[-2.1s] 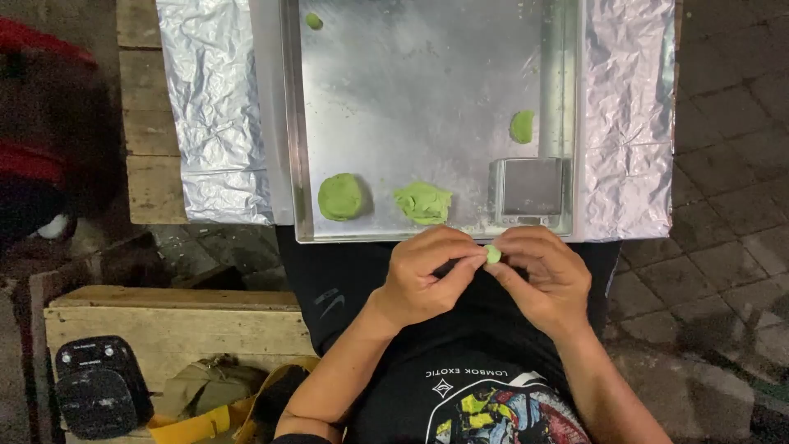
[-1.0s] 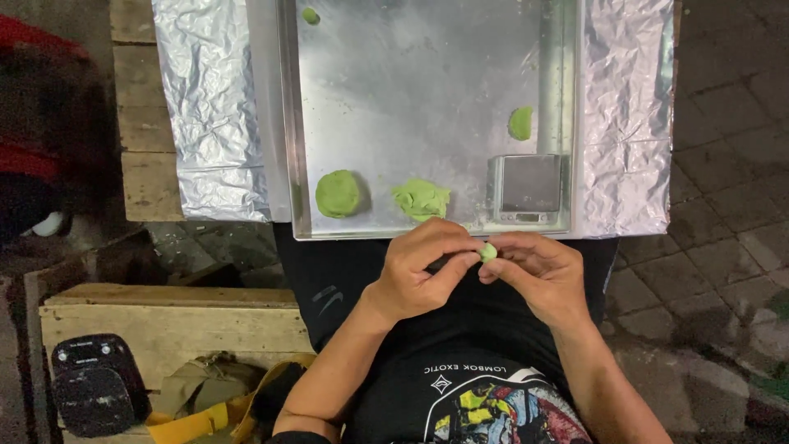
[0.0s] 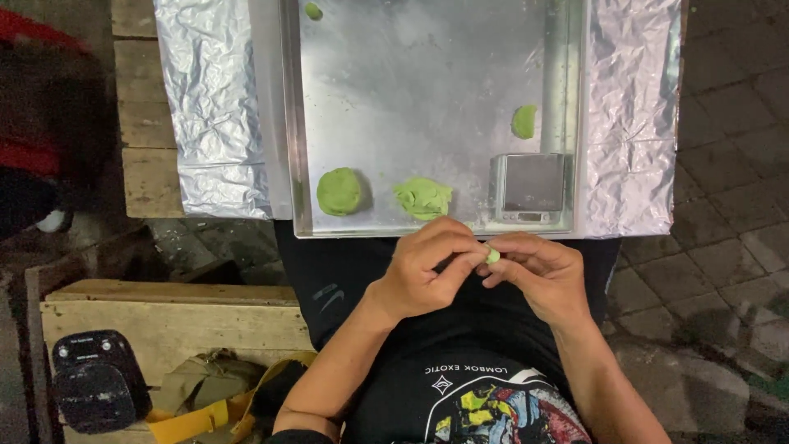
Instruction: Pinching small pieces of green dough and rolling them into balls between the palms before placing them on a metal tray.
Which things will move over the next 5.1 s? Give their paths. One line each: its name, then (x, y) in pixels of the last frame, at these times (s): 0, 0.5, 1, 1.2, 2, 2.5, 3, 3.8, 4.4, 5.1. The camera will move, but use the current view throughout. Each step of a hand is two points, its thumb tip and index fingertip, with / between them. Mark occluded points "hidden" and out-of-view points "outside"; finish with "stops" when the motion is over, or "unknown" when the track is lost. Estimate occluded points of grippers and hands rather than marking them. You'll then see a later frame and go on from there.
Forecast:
small green dough ball: (492, 255) (496, 256) (494, 249) (493, 250) (498, 288) (504, 328) hidden hidden hidden hidden
left hand: (480, 246)/(487, 252) (476, 247)/(487, 251) (484, 245)/(490, 252) (480, 241)/(487, 248) (451, 243)/(443, 160) (466, 315)/(519, 221) (462, 272)/(547, 231) (476, 270)/(536, 214) (485, 283)/(568, 218) (417, 238)/(501, 172)
right hand: (494, 265)/(494, 243) (506, 260)/(501, 240) (503, 254)/(500, 245) (499, 252)/(497, 246) (466, 298)/(468, 230) (515, 357)/(569, 207) (498, 398)/(540, 245) (479, 404)/(484, 299) (468, 404)/(477, 290) (471, 389)/(465, 280)

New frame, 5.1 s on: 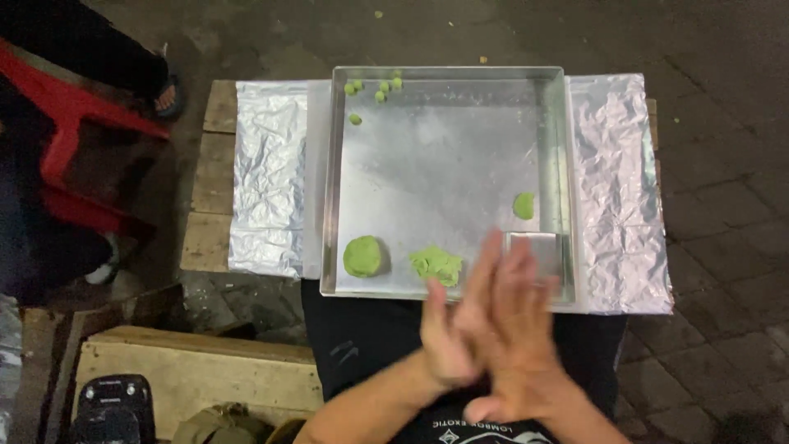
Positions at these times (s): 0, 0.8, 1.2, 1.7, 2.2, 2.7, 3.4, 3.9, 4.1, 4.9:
small green dough ball: hidden hidden (485, 347) hidden hidden hidden (464, 280) (342, 116) stops
left hand: (431, 283)/(498, 238) (448, 279)/(503, 243) (430, 293)/(499, 255) (466, 303)/(526, 264) (445, 303)/(504, 265) (441, 270)/(499, 232) (430, 259)/(462, 259) (393, 216)/(404, 204) (408, 249)/(411, 236) (427, 278)/(441, 259)
right hand: (474, 419)/(469, 318) (491, 408)/(508, 298) (476, 402)/(479, 307) (482, 406)/(493, 301) (454, 437)/(450, 327) (456, 421)/(472, 297) (501, 320)/(510, 246) (487, 303)/(490, 268) (481, 304)/(481, 283) (449, 275)/(456, 267)

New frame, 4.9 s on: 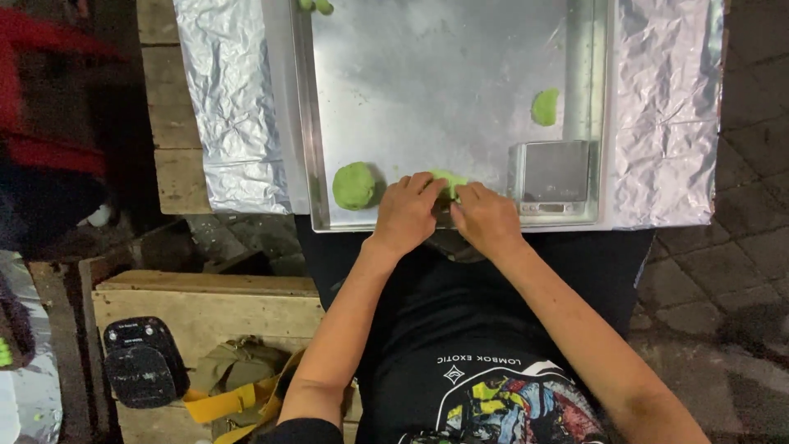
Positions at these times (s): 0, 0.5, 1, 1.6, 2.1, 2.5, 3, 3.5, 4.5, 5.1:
small green dough piece: hidden (459, 195) (558, 177) (559, 175) (559, 175) (559, 175) (554, 177) (554, 172) (485, 239) (478, 233)
left hand: (427, 207)/(442, 184) (431, 199)/(443, 180) (440, 195)/(444, 180) (443, 195)/(444, 180) (439, 195)/(447, 179) (445, 195)/(444, 178) (441, 198)/(441, 173) (471, 224)/(473, 206) (475, 235)/(489, 238) (477, 231)/(489, 231)
right hand: (451, 202)/(460, 192) (457, 201)/(460, 193) (563, 181)/(567, 175) (575, 186)/(575, 179) (457, 197)/(457, 192) (514, 199)/(509, 195) (556, 188)/(555, 189) (551, 180)/(559, 168) (490, 227)/(480, 229) (490, 225)/(484, 216)

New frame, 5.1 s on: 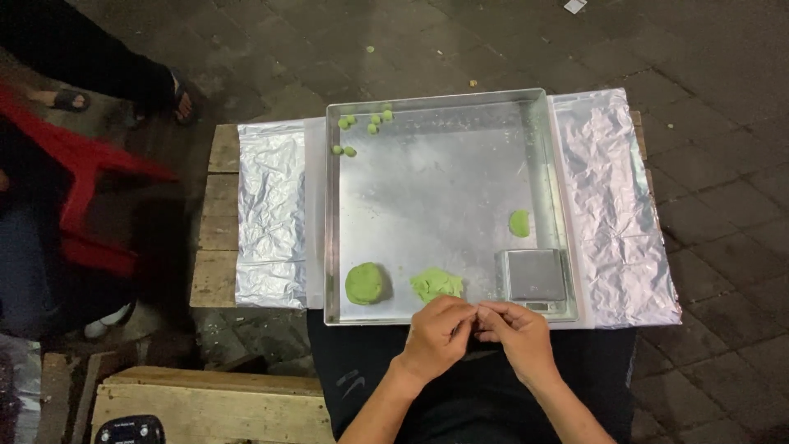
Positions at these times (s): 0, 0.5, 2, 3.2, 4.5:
small green dough piece: (470, 316) (465, 311) (473, 319) (476, 327) (477, 340)
left hand: (469, 313)/(479, 312) (467, 311)/(469, 304) (473, 320)/(477, 312) (479, 328)/(475, 324) (480, 337)/(481, 329)
right hand: (481, 311)/(476, 304) (468, 325)/(479, 297) (484, 326)/(475, 312) (482, 314)/(477, 339) (480, 327)/(478, 349)

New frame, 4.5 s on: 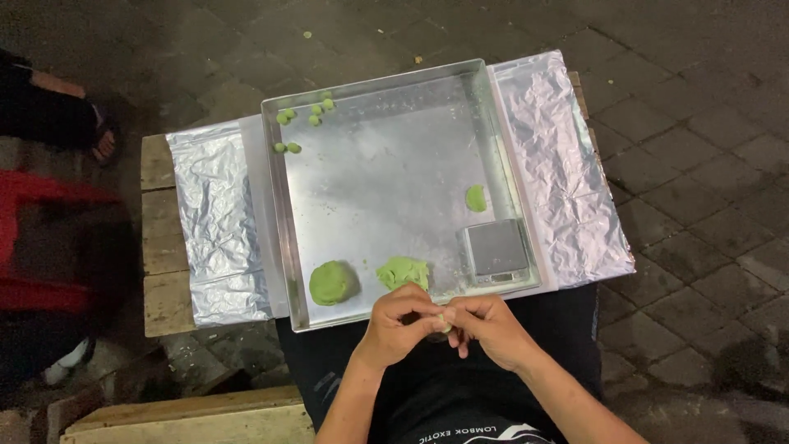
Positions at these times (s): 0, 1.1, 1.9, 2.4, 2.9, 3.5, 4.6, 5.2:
small green dough piece: (444, 323) (486, 250) (468, 265) (450, 297) (449, 301) (470, 291) (459, 296) (459, 301)
left hand: (444, 322)/(444, 314) (407, 292)/(411, 275) (431, 297)/(432, 282) (446, 300)/(444, 290) (440, 299)/(443, 298) (403, 274)/(401, 268) (452, 297)/(453, 292) (449, 294)/(453, 294)
right hand: (444, 311)/(445, 333) (539, 237)/(528, 227) (470, 271)/(469, 258) (453, 307)/(450, 288) (448, 309)/(445, 295) (468, 298)/(472, 282) (459, 299)/(459, 284) (463, 300)/(459, 284)

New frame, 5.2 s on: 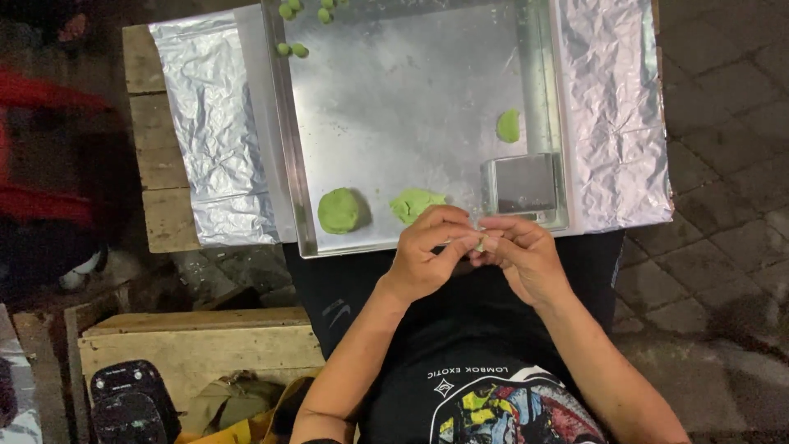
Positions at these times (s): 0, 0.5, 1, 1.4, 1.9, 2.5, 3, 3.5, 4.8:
small green dough piece: (481, 243) hidden hidden hidden hidden (476, 302) hidden hidden hidden
left hand: (473, 234)/(477, 235) (452, 272)/(458, 178) (405, 260)/(468, 186) (414, 236)/(473, 176) (377, 237)/(442, 160) (407, 266)/(484, 193) (435, 263)/(510, 208) (412, 216)/(473, 165) (503, 359)/(463, 269)
right hand: (484, 241)/(481, 223) (490, 287)/(491, 198) (460, 373)/(462, 248) (443, 416)/(421, 285) (446, 384)/(433, 281) (431, 406)/(416, 276) (462, 383)/(464, 271) (430, 409)/(401, 307) (489, 373)/(498, 257)

